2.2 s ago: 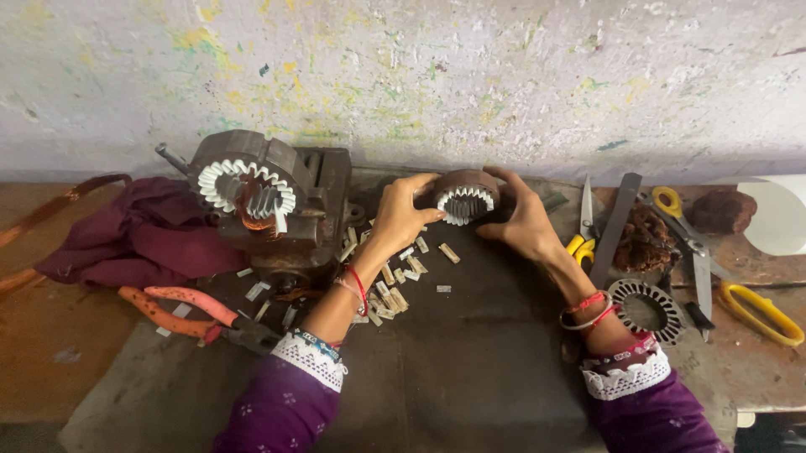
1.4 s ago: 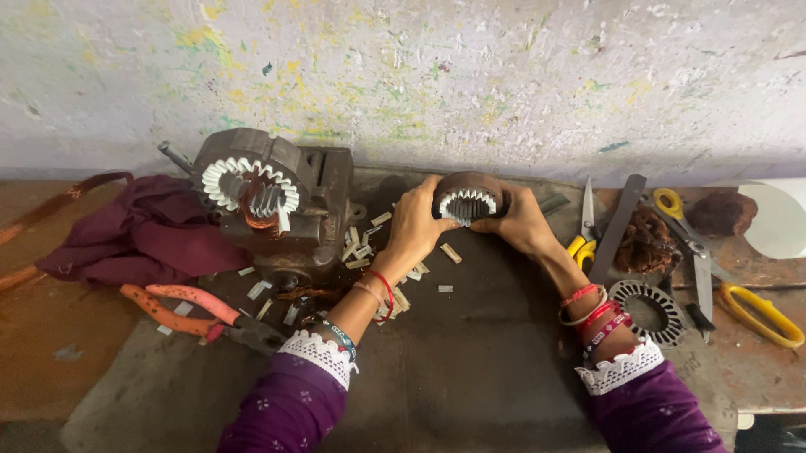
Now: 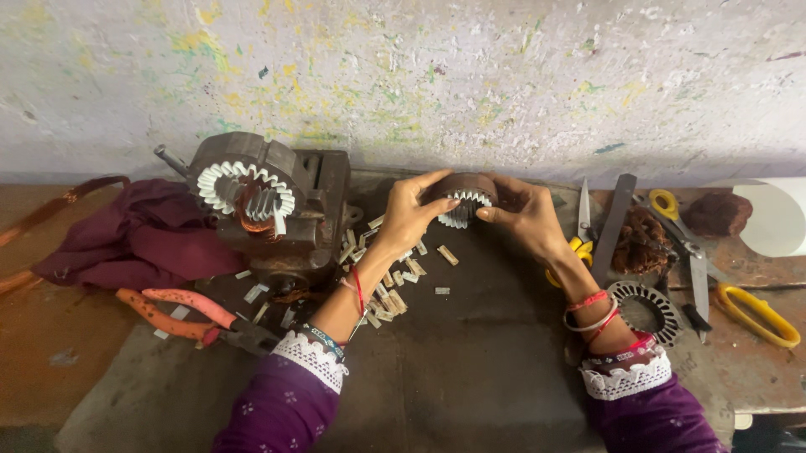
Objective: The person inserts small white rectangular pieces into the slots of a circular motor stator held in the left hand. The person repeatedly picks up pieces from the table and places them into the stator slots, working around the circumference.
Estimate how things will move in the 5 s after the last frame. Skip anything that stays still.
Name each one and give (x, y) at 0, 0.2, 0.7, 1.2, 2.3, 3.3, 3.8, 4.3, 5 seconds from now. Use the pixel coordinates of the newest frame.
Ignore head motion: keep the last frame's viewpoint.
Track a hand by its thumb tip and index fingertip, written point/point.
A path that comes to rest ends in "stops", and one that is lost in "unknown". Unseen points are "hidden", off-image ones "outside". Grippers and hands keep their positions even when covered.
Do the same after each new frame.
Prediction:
left hand: (453, 205)/(453, 172) (457, 205)/(455, 172) (467, 199)/(459, 175) (469, 199)/(465, 175) (458, 200)/(448, 175) (455, 213)/(456, 171) (458, 198)/(458, 179) (457, 198)/(454, 168) (461, 204)/(452, 175)
right hand: (480, 213)/(483, 177) (479, 214)/(484, 177) (473, 210)/(474, 179) (470, 212)/(472, 177) (471, 216)/(476, 181) (462, 213)/(466, 174) (464, 215)/(464, 182) stops

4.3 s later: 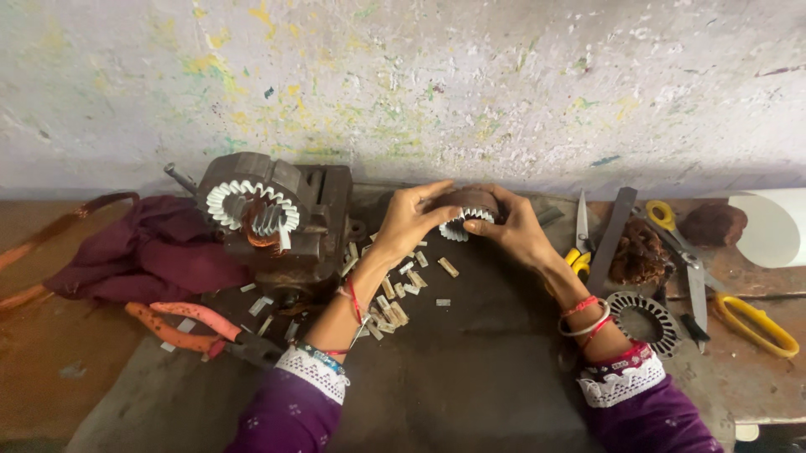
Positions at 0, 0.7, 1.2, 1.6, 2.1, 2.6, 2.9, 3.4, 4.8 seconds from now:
left hand: (458, 211)/(454, 182) (462, 217)/(453, 189) (467, 224)/(459, 188) (462, 220)/(451, 193) (465, 211)/(453, 199) (460, 232)/(450, 190) (452, 235)/(451, 198) (454, 244)/(453, 197) (447, 241)/(445, 194)
right hand: (465, 225)/(466, 192) (463, 222)/(466, 198) (467, 227)/(469, 197) (469, 220)/(472, 194) (470, 226)/(470, 198) (471, 235)/(471, 198) stops

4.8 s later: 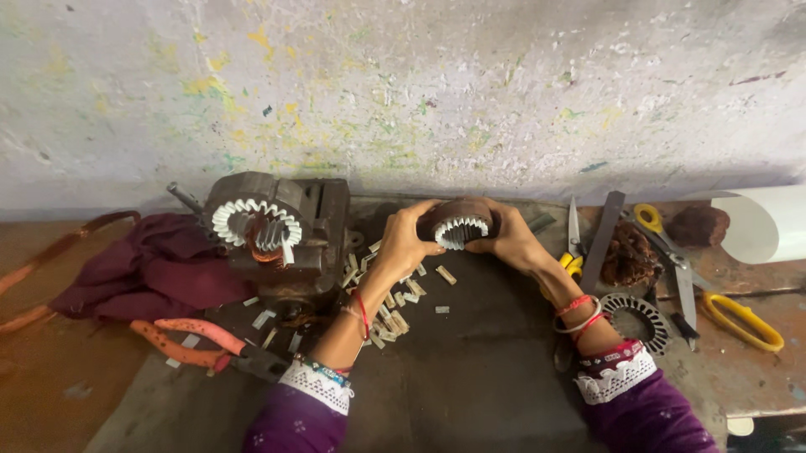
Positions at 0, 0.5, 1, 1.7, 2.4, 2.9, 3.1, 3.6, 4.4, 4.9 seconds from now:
left hand: (444, 250)/(440, 203) (452, 251)/(443, 210) (450, 248)/(442, 214) (440, 243)/(439, 205) (429, 232)/(432, 203) (423, 239)/(429, 189) (474, 267)/(491, 232) (490, 282)/(504, 234) (485, 245)/(475, 206) (490, 271)/(485, 209)
right hand: (468, 248)/(462, 204) (456, 258)/(459, 192) (455, 253)/(461, 203) (483, 239)/(483, 210) (479, 240)/(483, 209) (491, 244)/(480, 205) (492, 226)/(496, 202) (500, 208)/(502, 206) (492, 211)/(491, 201) (505, 216)/(489, 201)

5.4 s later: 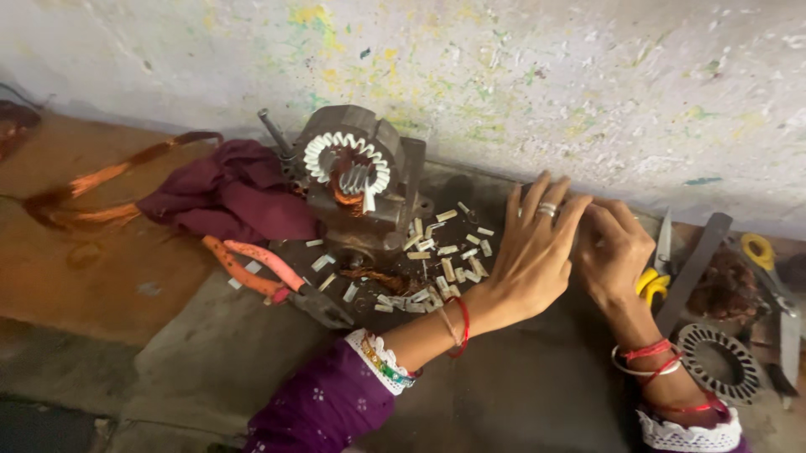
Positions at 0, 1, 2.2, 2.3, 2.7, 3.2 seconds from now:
left hand: (562, 252)/(584, 193) (205, 176)/(207, 179) (232, 267)/(225, 246) (235, 271)/(226, 252) (236, 279)/(232, 258) (330, 280)/(316, 265)
right hand: (585, 214)/(583, 201) (441, 236)/(428, 229) (459, 228)/(452, 217) (461, 229)/(455, 220) (487, 212)/(479, 201) (577, 187)/(577, 174)

